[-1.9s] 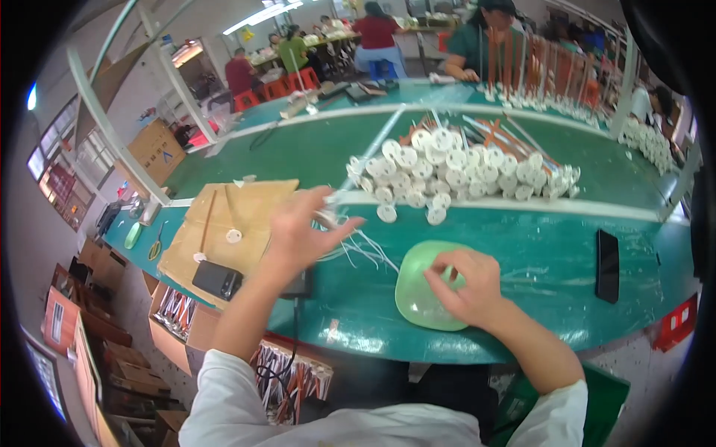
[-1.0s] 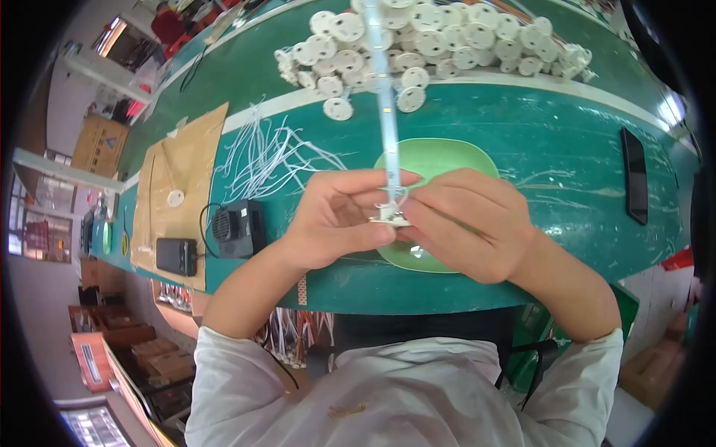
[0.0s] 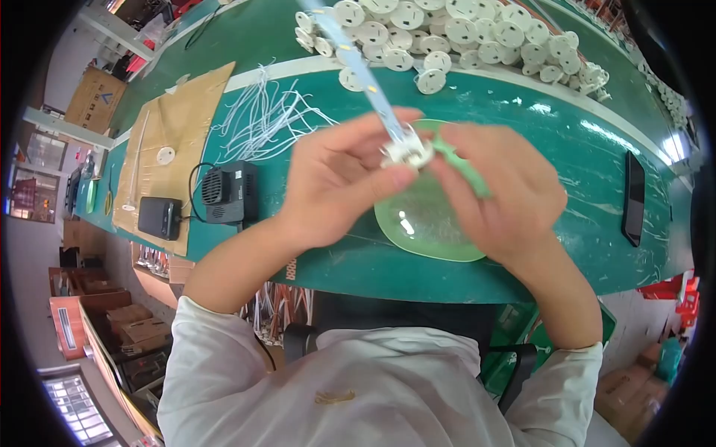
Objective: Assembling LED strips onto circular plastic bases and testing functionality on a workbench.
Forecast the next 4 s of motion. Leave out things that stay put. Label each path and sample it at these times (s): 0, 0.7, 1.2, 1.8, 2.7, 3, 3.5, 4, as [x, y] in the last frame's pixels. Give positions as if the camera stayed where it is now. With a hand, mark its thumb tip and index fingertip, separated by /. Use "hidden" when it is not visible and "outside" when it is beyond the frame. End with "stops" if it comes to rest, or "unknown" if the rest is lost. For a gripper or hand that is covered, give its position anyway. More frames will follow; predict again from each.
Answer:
LED strip with round white base: [367, 85] [350, 88] [342, 84] [323, 77] [307, 132] [311, 138] [308, 132] [310, 143]
left hand: [405, 175]/[415, 112] [394, 161]/[401, 105] [396, 163]/[402, 110] [388, 152]/[394, 104] [369, 204]/[394, 123] [386, 217]/[404, 132] [388, 206]/[402, 130] [389, 206]/[398, 138]
right hand: [444, 167]/[448, 142] [443, 204]/[442, 192] [446, 177]/[439, 172] [450, 168]/[432, 151] [444, 208]/[445, 196] [431, 200]/[431, 184] [430, 201]/[424, 188] [433, 193]/[430, 178]

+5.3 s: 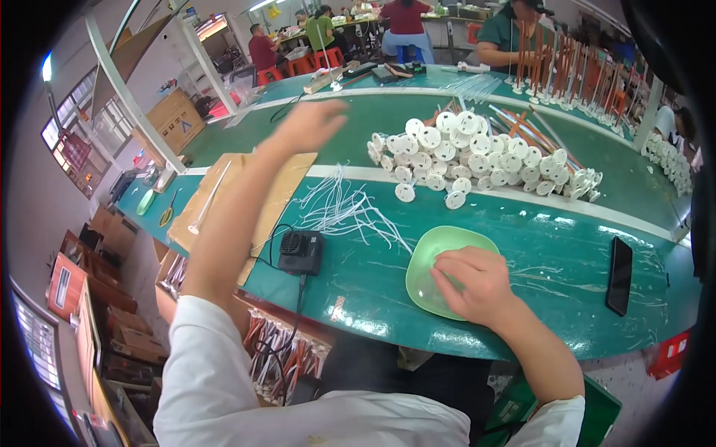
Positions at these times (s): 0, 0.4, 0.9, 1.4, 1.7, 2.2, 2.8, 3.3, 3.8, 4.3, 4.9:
LED strip with round white base: hidden hidden [400, 124] [401, 125] [430, 183] [429, 207] [424, 201] [419, 199] stops
left hand: [344, 125]/[342, 112] [400, 138]/[411, 129] [396, 191]/[419, 172] [408, 198]/[416, 165] [430, 262]/[451, 222] [422, 273]/[447, 243] [428, 257]/[446, 235] [423, 257]/[440, 239] [421, 247]/[436, 231] stops
right hand: [443, 271]/[446, 267] [444, 271]/[446, 268] [447, 266]/[449, 264] [454, 260]/[457, 255] [444, 266]/[451, 250] [447, 267]/[447, 253] [459, 263]/[455, 247] [449, 283]/[444, 268] [433, 297]/[429, 290] [432, 311]/[426, 300] [442, 302]/[438, 292]

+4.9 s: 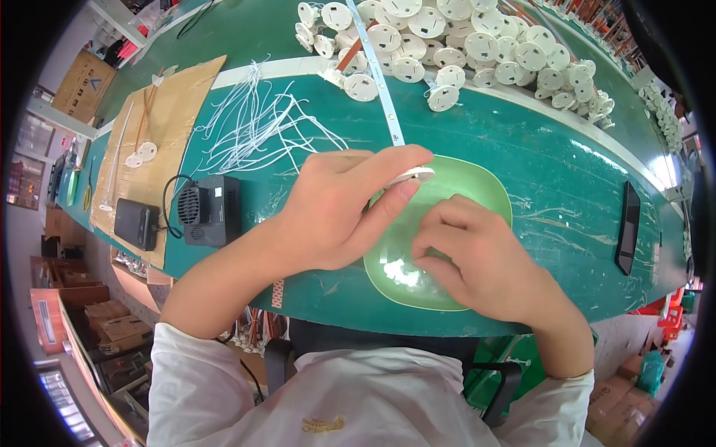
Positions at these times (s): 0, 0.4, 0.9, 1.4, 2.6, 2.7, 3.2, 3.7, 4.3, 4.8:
LED strip with round white base: [383, 92] [381, 97] [376, 93] [388, 109] [336, 93] [341, 105] [355, 136] [354, 152] [370, 140] [288, 186]
left hand: [405, 185]/[427, 158] [410, 224]/[431, 164] [411, 221]/[429, 168] [404, 239]/[426, 161] [393, 202]/[407, 157] [403, 215]/[416, 176] [411, 216]/[416, 186] [416, 219]/[420, 201] [400, 194]/[419, 147] [405, 207]/[435, 159]
right hand: [431, 263]/[426, 251] [450, 224]/[448, 216] [453, 210]/[450, 205] [467, 222]/[467, 216] [482, 215]/[495, 209] [465, 213]/[474, 211] [458, 208]/[467, 207] [457, 215]/[460, 210] [447, 197]/[446, 186] [454, 219]/[452, 212]

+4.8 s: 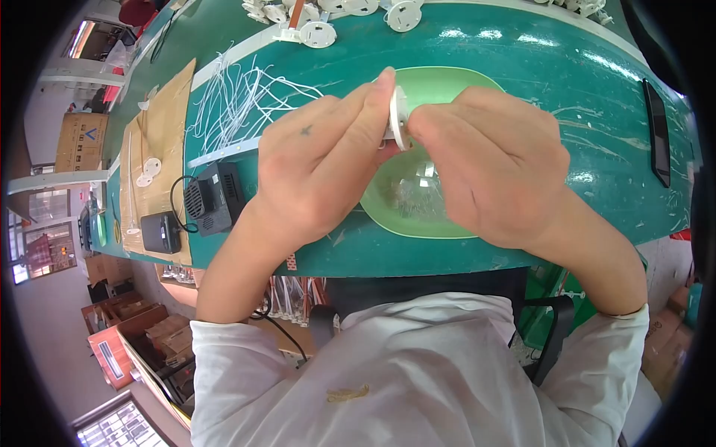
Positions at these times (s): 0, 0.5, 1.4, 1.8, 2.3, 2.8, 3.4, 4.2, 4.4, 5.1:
LED strip with round white base: [248, 145] [229, 153] [230, 147] [221, 162] [214, 153] [38, 151] [126, 159] [133, 172] stops
LED strip with round white base: [296, 13] [296, 13] [296, 13] [296, 13] [296, 13] [296, 13] [296, 13] outside [170, 44] outside
left hand: [388, 135]/[391, 70] [379, 138]/[369, 66] [372, 139]/[376, 79] [373, 133]/[366, 64] [383, 126]/[382, 66] [153, 97]/[144, 68] [145, 178]/[144, 164] [237, 50]/[239, 53] [165, 113]/[152, 118] [358, 65]/[423, 59]
right hand: [440, 131]/[428, 120] [433, 124]/[427, 111] [441, 132]/[435, 127] [432, 124]/[426, 117] [428, 115]/[422, 111] [472, 88]/[488, 92] [432, 118]/[452, 120] [441, 109]/[454, 103] [439, 115]/[448, 108] [429, 135]/[434, 98]

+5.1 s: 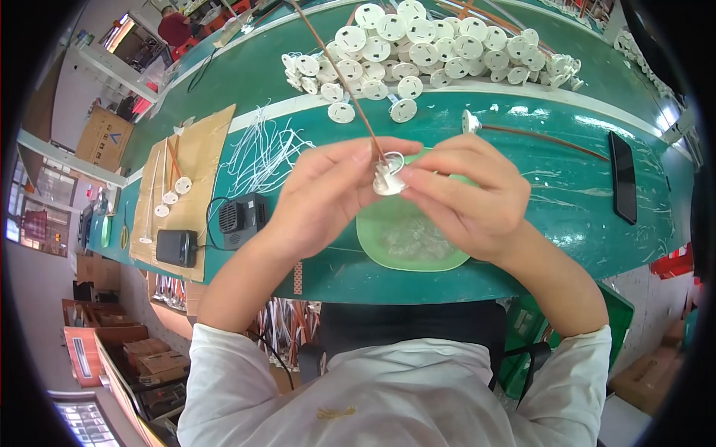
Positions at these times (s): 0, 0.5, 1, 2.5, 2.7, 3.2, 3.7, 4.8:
LED strip with round white base: [352, 101] [370, 125] [364, 123] [364, 130] [369, 132] [349, 128] [325, 118] [300, 186]
left hand: [372, 148]/[412, 144] [389, 206]/[412, 154] [387, 209]/[400, 137] [378, 190]/[400, 152] [386, 192]/[400, 153] [370, 166]/[368, 126] [358, 165]/[363, 125] [362, 219]/[356, 151]
right hand: [412, 195]/[414, 171] [417, 202]/[407, 194] [425, 197]/[417, 178] [422, 192]/[413, 175] [419, 191]/[414, 176] [430, 226]/[417, 210] [420, 195]/[414, 190] [405, 202]/[399, 193]

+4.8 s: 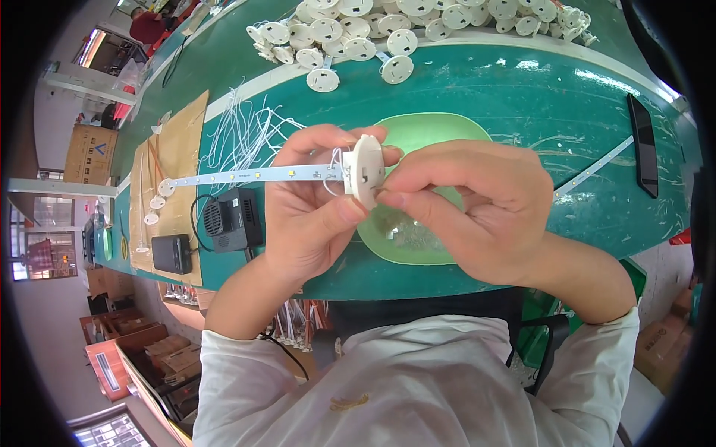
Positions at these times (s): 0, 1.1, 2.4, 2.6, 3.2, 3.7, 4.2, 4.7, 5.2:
LED strip with round white base: [285, 173] [276, 154] [157, 165] stops
LED strip with round white base: [582, 179] [582, 179] [647, 63] [300, 47] [362, 60] [339, 58] [371, 74] [348, 92] [312, 92]
left hand: [356, 219]/[341, 129] [380, 177]/[359, 116] [430, 189]/[432, 166] [411, 193]/[456, 145] [388, 179]/[403, 135] [350, 149]/[381, 111] [385, 180]/[401, 119] [386, 200]/[405, 132] [368, 162]/[367, 102]
right hand: [411, 187]/[402, 178] [405, 168]/[395, 160] [533, 218]/[548, 195] [458, 173]/[434, 144] [432, 170]/[427, 152] [480, 88]/[481, 73] [429, 162]/[426, 144] [428, 173]/[420, 163] [428, 167]/[420, 139]

